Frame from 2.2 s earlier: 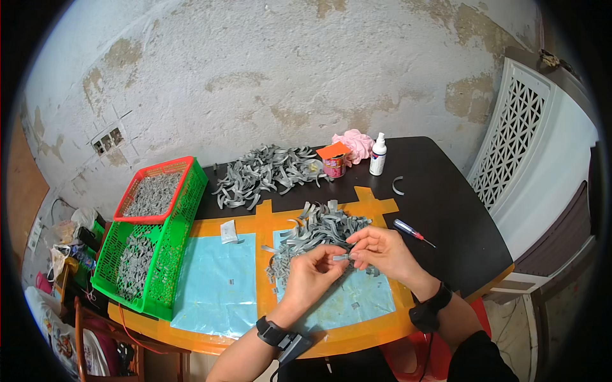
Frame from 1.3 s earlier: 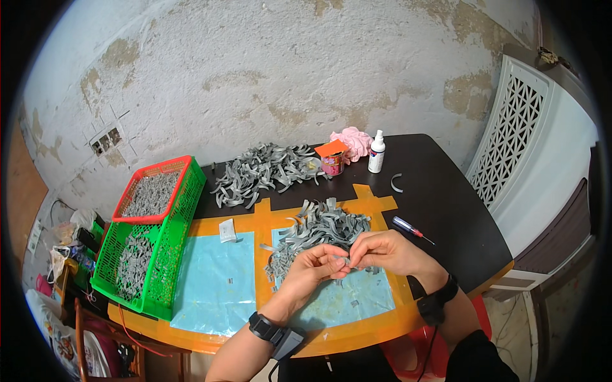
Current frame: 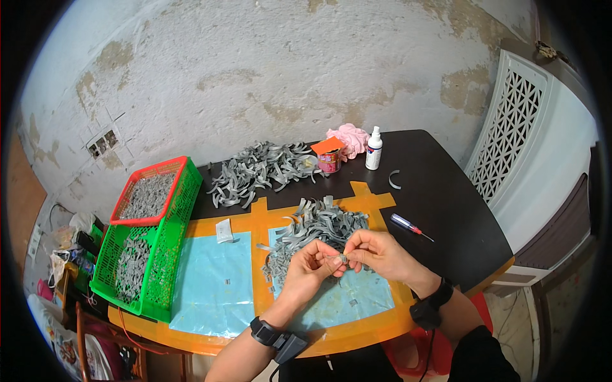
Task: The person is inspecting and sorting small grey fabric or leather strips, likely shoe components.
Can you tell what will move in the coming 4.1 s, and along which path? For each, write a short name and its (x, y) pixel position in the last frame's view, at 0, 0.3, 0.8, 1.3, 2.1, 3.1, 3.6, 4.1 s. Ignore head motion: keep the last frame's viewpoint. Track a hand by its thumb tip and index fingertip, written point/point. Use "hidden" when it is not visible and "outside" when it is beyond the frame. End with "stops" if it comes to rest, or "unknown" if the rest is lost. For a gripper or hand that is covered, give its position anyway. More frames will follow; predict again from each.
grey fabric strip: (342, 259) (342, 259) (333, 256) (337, 246) (347, 257) (342, 260) stops
left hand: (342, 259)/(339, 256) (341, 258)/(339, 256) (340, 257)/(339, 254) (334, 251)/(335, 246) (347, 265)/(345, 253) (347, 268)/(346, 246) (347, 271)/(343, 244) (345, 269)/(338, 239)

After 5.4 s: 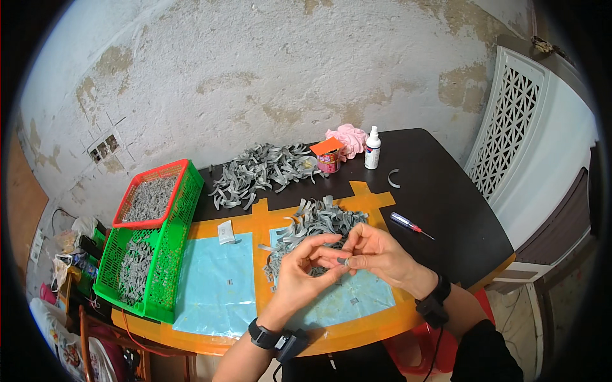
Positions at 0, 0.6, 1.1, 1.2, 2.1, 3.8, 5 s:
left hand: (346, 270)/(340, 237) (344, 266)/(333, 238) (349, 269)/(350, 253) (347, 265)/(346, 251) (346, 274)/(345, 263) (335, 267)/(334, 259) (333, 268)/(328, 265)
right hand: (352, 260)/(355, 246) (353, 258)/(351, 243) (353, 258)/(353, 244) (356, 255)/(355, 241) (351, 269)/(349, 253) (350, 262)/(354, 249) (347, 264)/(346, 261)

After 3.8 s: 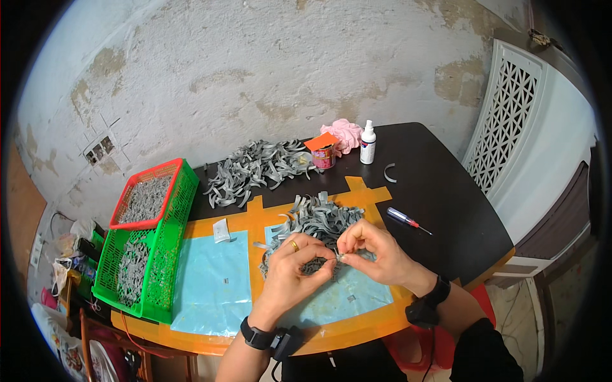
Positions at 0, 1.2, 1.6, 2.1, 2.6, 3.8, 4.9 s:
grey fabric strip: (339, 257) (334, 260) (335, 261) (339, 256) (336, 255) (342, 233) (347, 239)
left hand: (330, 264)/(329, 256) (328, 265)/(323, 262) (325, 264)/(321, 260) (338, 259)/(333, 256) (335, 258)/(329, 257) (314, 253)/(314, 236) (336, 281)/(334, 273)
right hand: (346, 258)/(350, 245) (343, 261)/(342, 258) (344, 260)/(343, 259) (346, 258)/(345, 256) (345, 255)/(344, 255) (345, 235)/(346, 232) (358, 232)/(353, 238)

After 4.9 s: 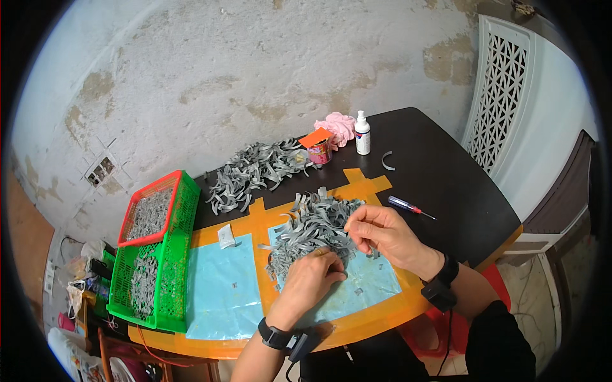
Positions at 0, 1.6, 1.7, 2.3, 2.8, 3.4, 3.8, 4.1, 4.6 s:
grey fabric strip: (347, 233) (340, 242) (341, 242) (341, 250) (344, 253) (341, 248) (339, 251) (341, 247) (341, 244)
small metal buckle: hidden (335, 243) (336, 243) (339, 251) (343, 254) (339, 248) (338, 251) (340, 247) (338, 245)
left hand: (342, 276)/(340, 268) (331, 245)/(331, 235) (332, 246)/(331, 235) (336, 251)/(341, 244) (339, 252)/(340, 238) (336, 249)/(336, 241) (336, 251)/(338, 243) (341, 251)/(341, 244) (336, 249)/(335, 241)
right hand: (357, 225)/(353, 231) (349, 244)/(344, 241) (349, 243)/(345, 240) (351, 247)/(347, 245) (353, 251)/(348, 248) (348, 250)/(346, 237) (348, 248)/(347, 236) (348, 245)/(349, 235) (350, 242)/(349, 231)

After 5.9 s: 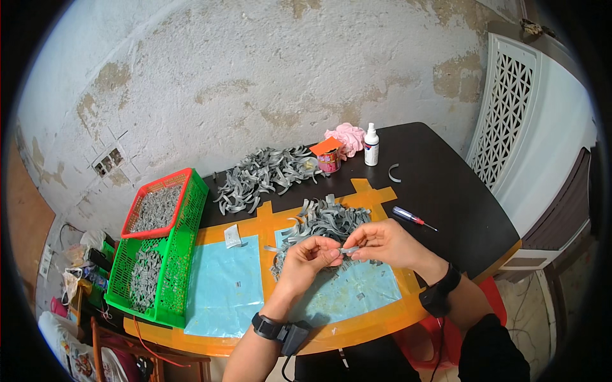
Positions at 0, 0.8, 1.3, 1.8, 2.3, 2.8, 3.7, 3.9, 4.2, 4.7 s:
grey fabric strip: (348, 250) (349, 259) (349, 261) (348, 260) (350, 259) (345, 258) (342, 249) (341, 247) (346, 252) (336, 248)
left hand: (338, 251)/(339, 246) (346, 260)/(347, 256) (347, 261)/(349, 257) (346, 260)/(347, 256) (345, 258)/(347, 254) (342, 256)/(341, 253) (340, 254)/(337, 242) (338, 252)/(337, 245) (346, 258)/(346, 248) (344, 257)/(336, 235)
right hand: (356, 254)/(350, 246) (359, 258)/(356, 256) (358, 260)/(357, 257) (357, 258)/(357, 256) (355, 258)/(354, 254) (356, 257)/(353, 260) (354, 256)/(352, 254) (354, 254)/(349, 251) (356, 253)/(352, 251) (356, 256)/(353, 253)

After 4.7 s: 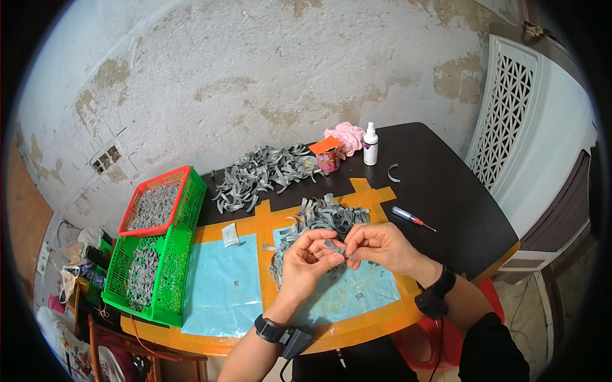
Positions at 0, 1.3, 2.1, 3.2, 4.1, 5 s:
grey fabric strip: (335, 247) (344, 256) (347, 253) (344, 252) (344, 257) (342, 249)
left hand: (343, 257)/(335, 234) (348, 262)/(343, 244) (345, 257)/(345, 247) (345, 257)/(344, 247) (351, 267)/(348, 254) (342, 254)/(334, 241)
right hand: (355, 255)/(352, 253) (354, 255)/(350, 246) (355, 250)/(353, 237) (354, 250)/(352, 236) (355, 257)/(359, 242) (352, 249)/(340, 245)

